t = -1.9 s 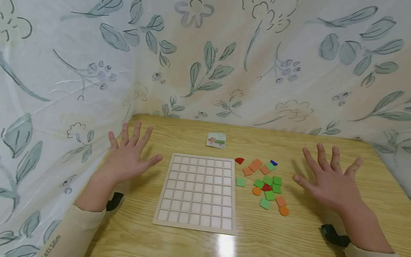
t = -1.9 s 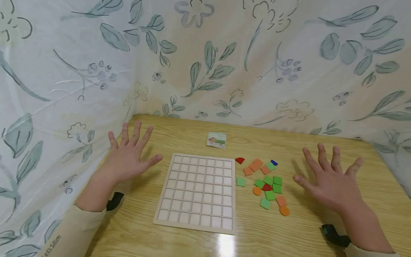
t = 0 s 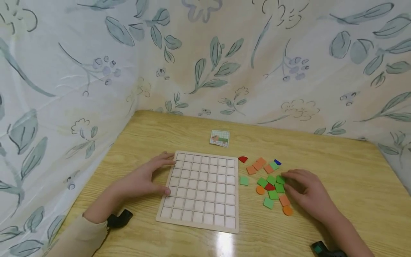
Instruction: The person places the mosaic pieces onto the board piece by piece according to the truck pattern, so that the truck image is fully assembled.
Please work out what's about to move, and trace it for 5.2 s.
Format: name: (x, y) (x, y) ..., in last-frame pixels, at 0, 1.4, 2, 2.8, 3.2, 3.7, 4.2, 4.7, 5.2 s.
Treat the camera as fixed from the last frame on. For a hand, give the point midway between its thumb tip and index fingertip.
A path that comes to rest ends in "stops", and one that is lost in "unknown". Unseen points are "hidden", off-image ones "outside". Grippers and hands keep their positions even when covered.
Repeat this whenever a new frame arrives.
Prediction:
green square tile: (281, 180) (249, 182) (234, 188) stops
right hand: (284, 182) (253, 184) (238, 191) (236, 191) (235, 191) (240, 190) (252, 184) (271, 184) (280, 187)

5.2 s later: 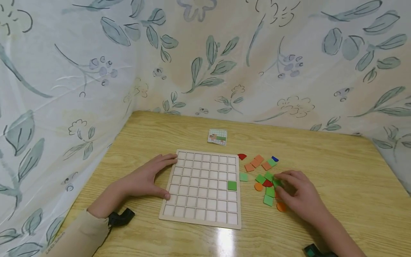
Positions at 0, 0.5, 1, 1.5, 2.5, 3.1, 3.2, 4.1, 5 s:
green square tile: (277, 183) (279, 182) (279, 181) (279, 182) (276, 182) (259, 185) (254, 186) (233, 195) (232, 195)
right hand: (277, 183) (281, 182) (279, 183) (278, 184) (279, 185) (262, 187) (257, 189) (235, 198) (234, 198)

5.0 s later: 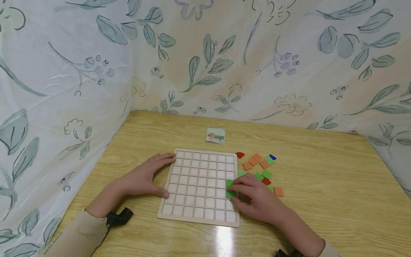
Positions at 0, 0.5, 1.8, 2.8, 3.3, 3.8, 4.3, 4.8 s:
green square tile: (270, 189) (270, 189) (270, 189) (268, 190) (268, 187) (252, 184) (230, 187) (221, 193)
right hand: (232, 196) (238, 190) (271, 192) (271, 193) (271, 190) (255, 187) (233, 189) (223, 194)

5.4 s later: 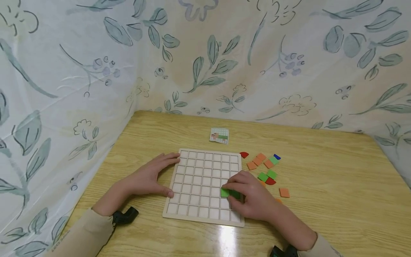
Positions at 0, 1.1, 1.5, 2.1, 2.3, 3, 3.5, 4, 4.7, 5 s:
right hand: (228, 194) (236, 185) (246, 179) (273, 176) (276, 175) (273, 174) (273, 174) (273, 176) (272, 174) (267, 175)

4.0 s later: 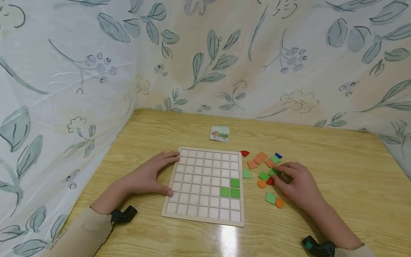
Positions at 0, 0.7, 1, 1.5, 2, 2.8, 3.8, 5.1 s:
green square tile: (272, 172) (270, 171) (265, 171) (243, 175) (228, 179) stops
right hand: (274, 175) (273, 173) (268, 174) (246, 176) (229, 181) (226, 182) (230, 179) (268, 176)

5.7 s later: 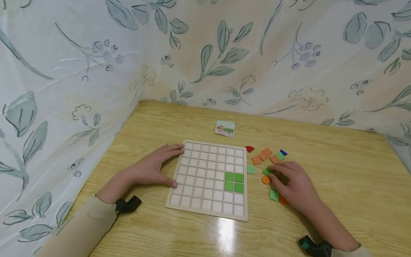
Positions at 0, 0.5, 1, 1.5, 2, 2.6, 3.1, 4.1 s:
green square tile: (267, 171) (269, 170) (270, 170) (270, 168) (263, 169) (238, 171) (223, 174) (221, 173)
right hand: (271, 174) (273, 172) (272, 173) (273, 170) (265, 172) (240, 173) (225, 175) (222, 174)

